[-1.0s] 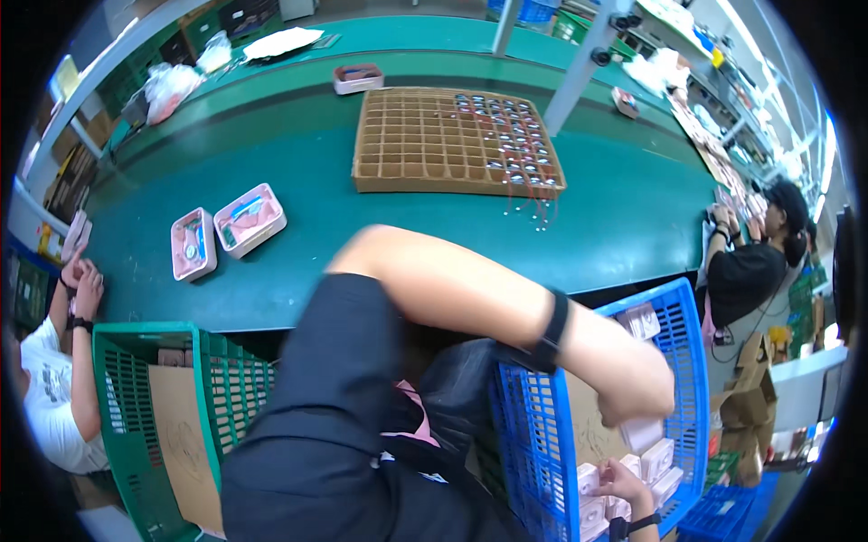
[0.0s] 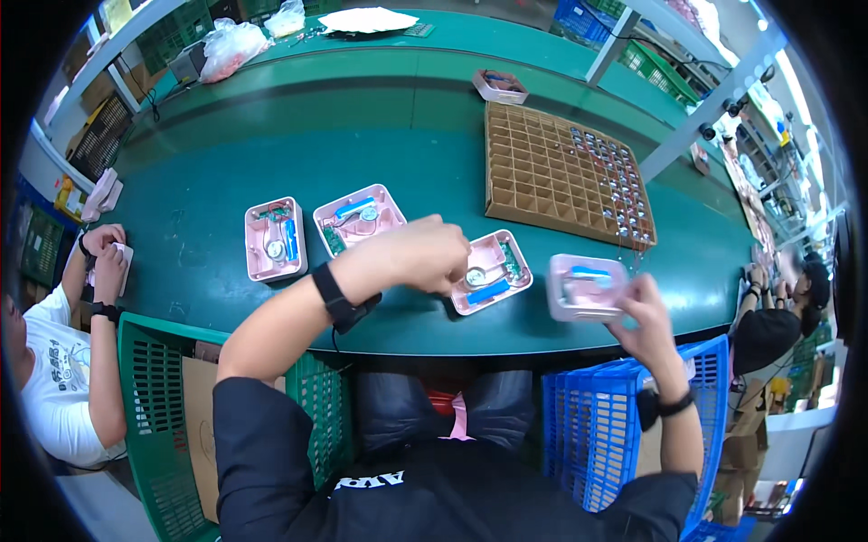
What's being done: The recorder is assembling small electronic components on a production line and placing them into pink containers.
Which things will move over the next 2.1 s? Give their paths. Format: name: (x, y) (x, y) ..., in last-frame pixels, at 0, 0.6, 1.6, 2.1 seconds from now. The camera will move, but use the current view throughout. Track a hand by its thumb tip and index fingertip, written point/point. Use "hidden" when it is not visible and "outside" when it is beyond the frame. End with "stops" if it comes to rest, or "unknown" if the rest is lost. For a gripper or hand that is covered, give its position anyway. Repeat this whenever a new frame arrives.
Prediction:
pink container with electronics: (587, 287) (574, 301) stops
left hand: (457, 294)/(447, 279) outside/(440, 32) (557, 304)/(538, 271) (586, 347)/(570, 313)
right hand: (614, 324)/(620, 306) (459, 340)/(467, 265) (638, 178)/(617, 193) (529, 178)/(543, 187)

